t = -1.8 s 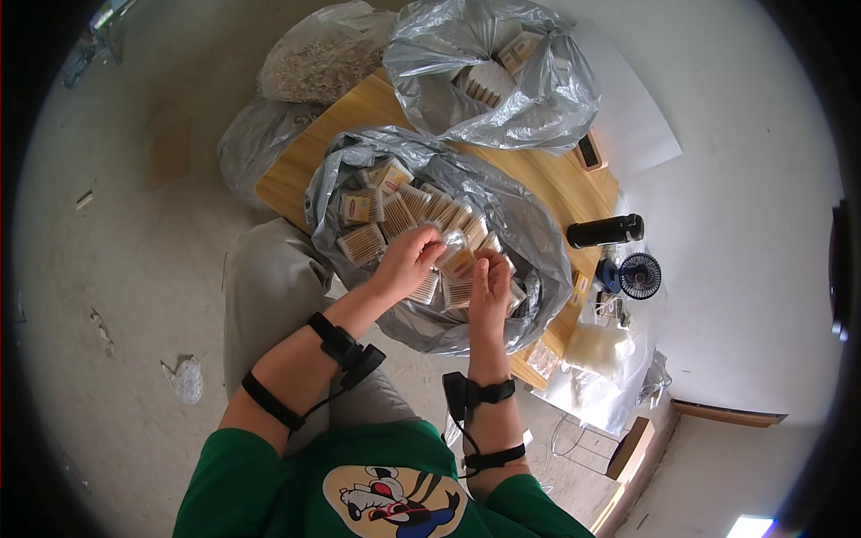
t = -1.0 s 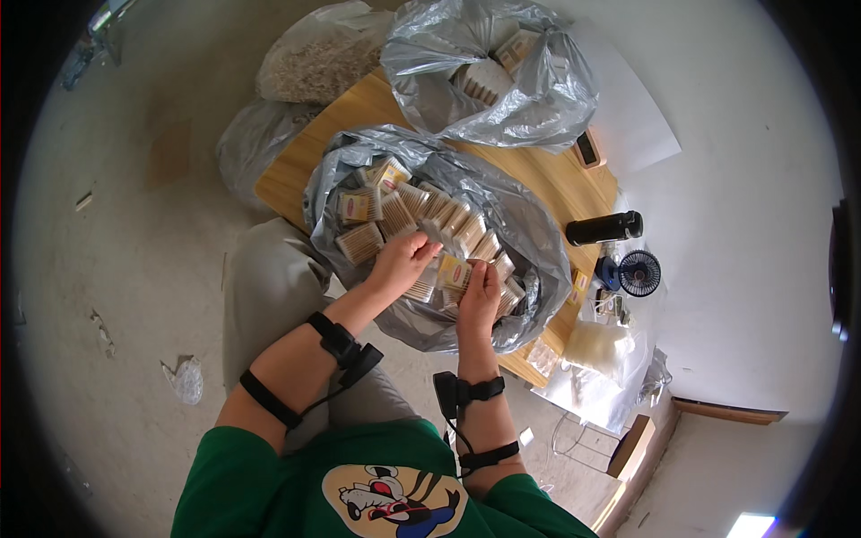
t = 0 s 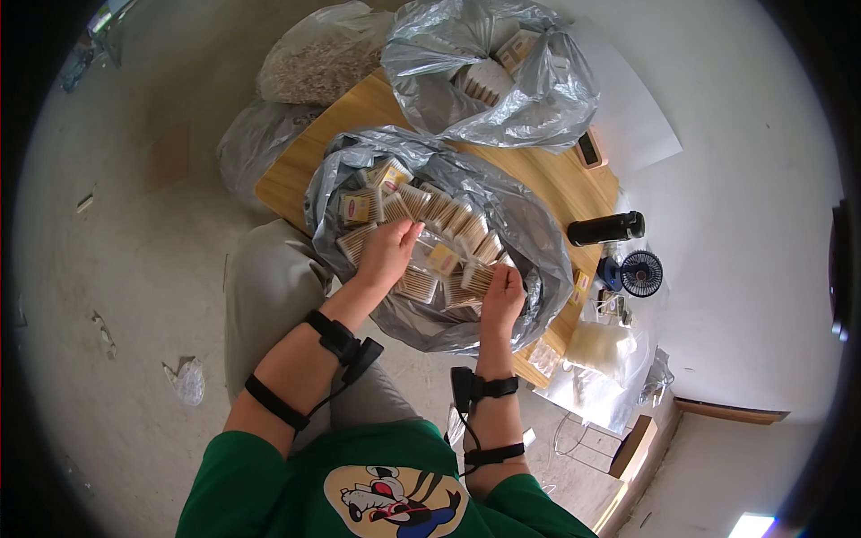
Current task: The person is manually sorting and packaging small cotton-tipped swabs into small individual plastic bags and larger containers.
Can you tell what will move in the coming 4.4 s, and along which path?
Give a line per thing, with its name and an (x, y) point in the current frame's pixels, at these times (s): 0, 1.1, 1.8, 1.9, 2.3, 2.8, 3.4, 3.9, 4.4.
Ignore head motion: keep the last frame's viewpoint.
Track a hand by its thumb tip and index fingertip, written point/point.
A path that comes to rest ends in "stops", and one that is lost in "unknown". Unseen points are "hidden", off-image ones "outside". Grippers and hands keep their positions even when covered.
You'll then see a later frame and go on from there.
clear plastic swab bag: (448, 257) (420, 246) (488, 310) (498, 317) (508, 363) (514, 356) (531, 349) (534, 359) (544, 360)
yellow paper label: (443, 260) (445, 269) (555, 324) (550, 320) (561, 324) stops
bunch of cotton swabs: (478, 278) (499, 278) stops
left hand: (424, 226)/(408, 238) (410, 223)/(401, 226) (483, 281)/(473, 288) (493, 288)/(482, 299) (512, 358)/(508, 354) (504, 346)/(500, 341) (483, 324)/(479, 321) (463, 307)/(469, 284) (462, 277)/(457, 258)
right hand: (502, 266)/(496, 270) (450, 279)/(450, 272) (558, 321)/(561, 317) (555, 320)/(562, 317) (500, 367)/(512, 348) (541, 358)/(544, 354) (526, 359)/(550, 356) (527, 340)/(549, 331) (531, 340)/(544, 330)

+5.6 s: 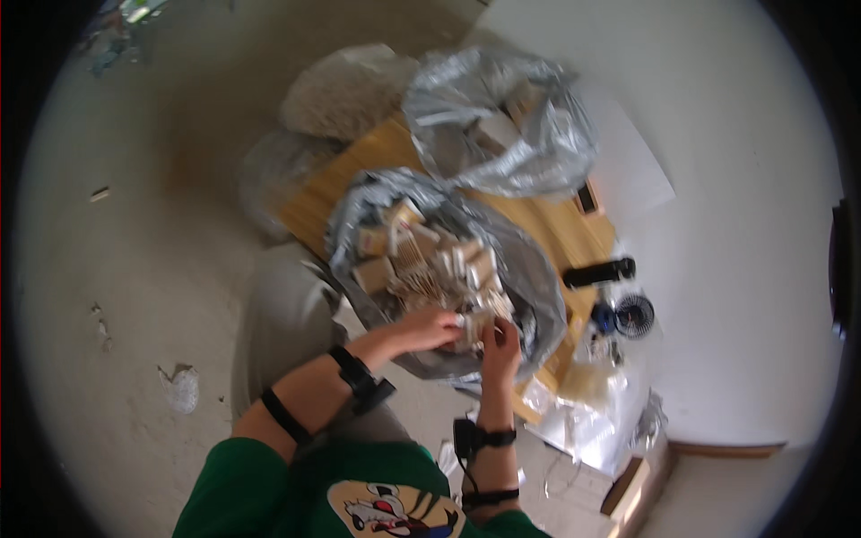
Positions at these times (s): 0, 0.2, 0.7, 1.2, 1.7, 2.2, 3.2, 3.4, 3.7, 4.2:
clear plastic swab bag: (474, 327) (471, 337) (474, 328) (467, 335) (464, 326) (476, 314) (456, 323) (455, 325) (466, 307) (511, 305)
bunch of cotton swabs: (474, 327) hidden hidden hidden (469, 328) (482, 313) (458, 327) (455, 329) (461, 313) (467, 308)
left hand: (461, 334)/(456, 336) (468, 335)/(467, 334) (473, 332)/(465, 329) (455, 337)/(465, 335) (463, 341)/(455, 335) (462, 308)/(450, 303) (457, 308)/(456, 305) (455, 306)/(451, 305) (463, 318)/(456, 290) (458, 323)/(454, 300)
right hand: (485, 327)/(494, 321) (476, 341)/(483, 330) (475, 337)/(478, 322) (472, 333)/(483, 324) (472, 332)/(481, 316) (484, 334)/(490, 318) (474, 314)/(477, 311) (473, 310)/(477, 305) (478, 307)/(483, 301) (532, 308)/(532, 309)

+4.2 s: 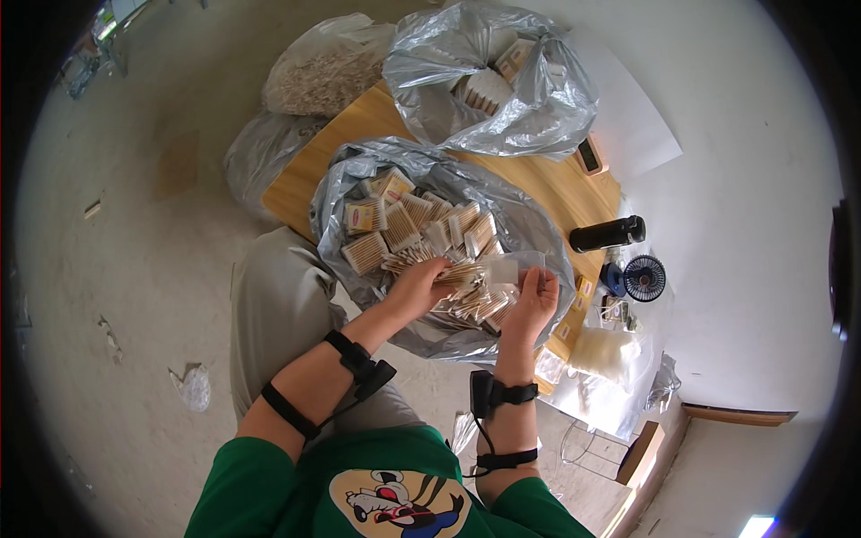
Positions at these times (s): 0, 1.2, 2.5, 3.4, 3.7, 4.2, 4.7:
clear plastic swab bag: (511, 268) (485, 327) (547, 354) (547, 365) stops
yellow paper label: (500, 272) (491, 276) (491, 276) (567, 327) (584, 337) (573, 331) hidden
bunch of cotton swabs: (461, 276) (488, 298) (488, 298) hidden hidden hidden hidden
left hand: (455, 291)/(449, 267) (451, 317)/(452, 318) (437, 285)/(438, 286) (419, 280)/(426, 268) (420, 281)/(427, 269) (424, 282)/(429, 271) (427, 283)/(433, 275)
right hand: (534, 270)/(533, 271) (507, 326)/(516, 317) (535, 339)/(547, 331) (565, 337)/(567, 332) (577, 344)/(579, 339) (569, 330)/(571, 330) (568, 321)/(568, 317)

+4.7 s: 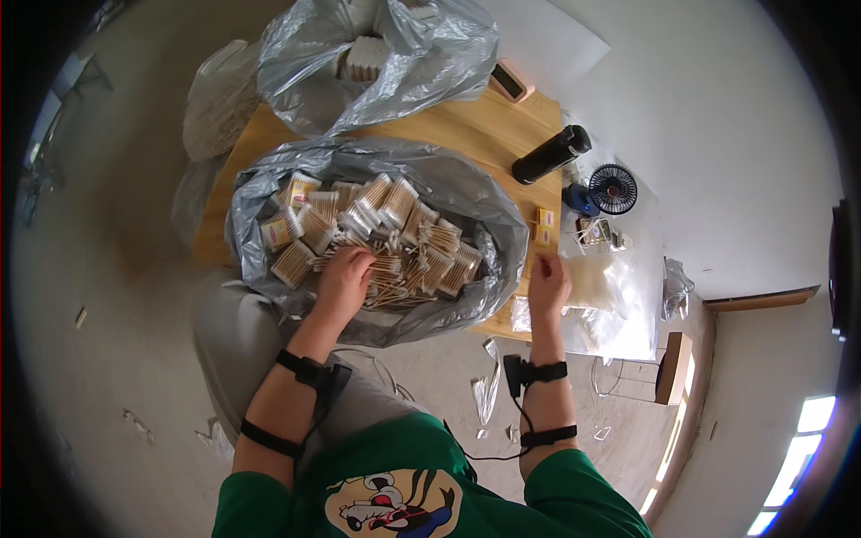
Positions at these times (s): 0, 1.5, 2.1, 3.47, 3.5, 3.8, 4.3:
left hand: (369, 271)/(371, 261) (401, 279)/(398, 284) (402, 284)/(392, 284) (396, 272)/(389, 267) (395, 271)/(388, 266) (389, 263)/(382, 266) (401, 273)/(397, 262)
right hand: (535, 261)/(535, 257) (406, 289)/(408, 268) (429, 276)/(439, 260) (403, 267)/(406, 263) (403, 266)/(406, 263) (410, 258)/(413, 256) (420, 248)/(424, 246)

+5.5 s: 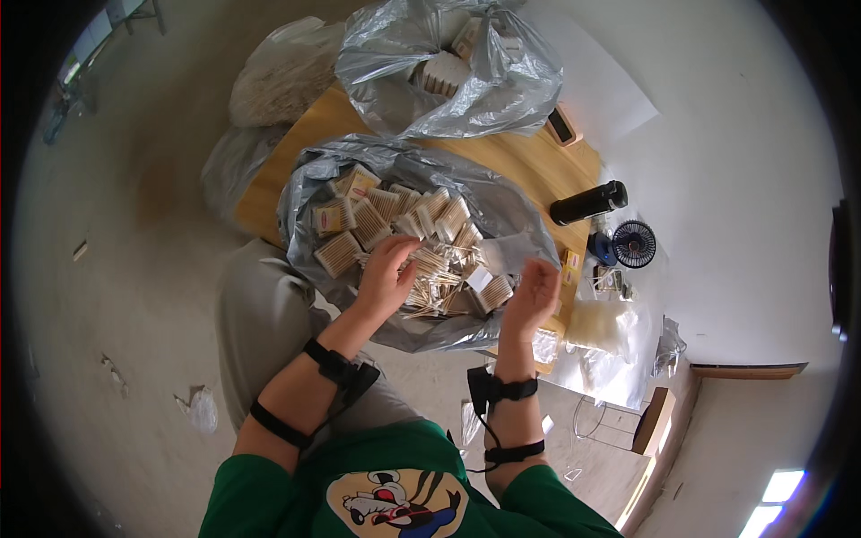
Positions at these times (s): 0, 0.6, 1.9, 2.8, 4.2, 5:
clear plastic swab bag: (509, 253) (545, 344) stops
yellow paper label: (479, 278) (479, 278) (482, 282) (560, 307) stops
left hand: (412, 263)/(420, 243) (409, 262)/(416, 248) (404, 262)/(413, 249) (410, 261)/(418, 250) (430, 279)/(426, 283) (443, 289)/(439, 285)
right hand: (534, 265)/(535, 266) (559, 353)/(560, 358) (479, 285)/(482, 284) (557, 305)/(565, 299) (451, 287)/(460, 269) (450, 287)/(461, 269)

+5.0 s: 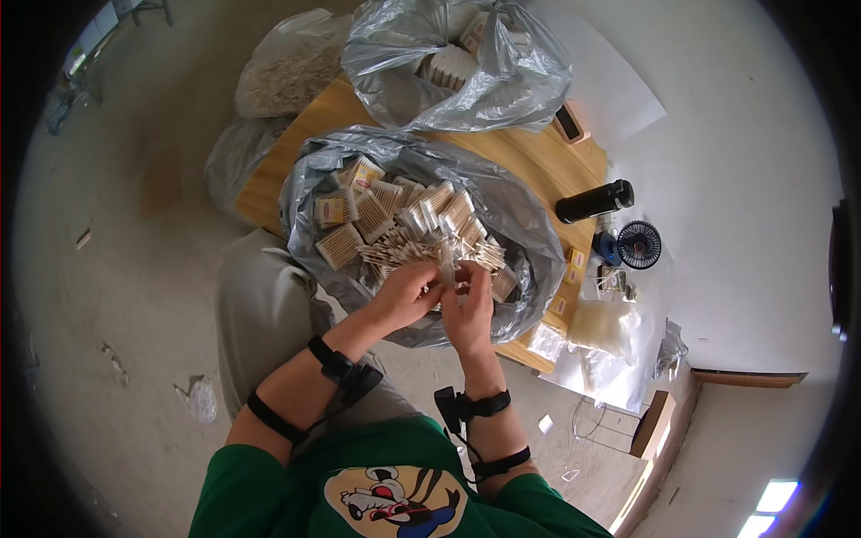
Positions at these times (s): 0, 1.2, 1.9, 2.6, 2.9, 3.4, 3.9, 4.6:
clear plastic swab bag: (448, 273) (440, 273) (437, 279) (474, 267) (502, 280) (549, 340) stops
yellow paper label: hidden (441, 283) (440, 291) (475, 267) (482, 284) (477, 287) (477, 287) hidden
bunch of cotton swabs: (448, 276) (441, 283) (439, 292) (444, 266) (425, 248) stops
left hand: (445, 286)/(441, 281) (439, 271)/(435, 265) (435, 269)/(428, 268) (438, 270)/(435, 254) (420, 256)/(415, 234) (407, 247)/(410, 229) stops
right hand: (452, 284)/(464, 266) (451, 270)/(455, 265) (452, 258)/(456, 251) (505, 261)/(504, 266) (515, 276)/(519, 279) (579, 336)/(576, 344) (534, 330)/(560, 320) (479, 289)/(475, 277)

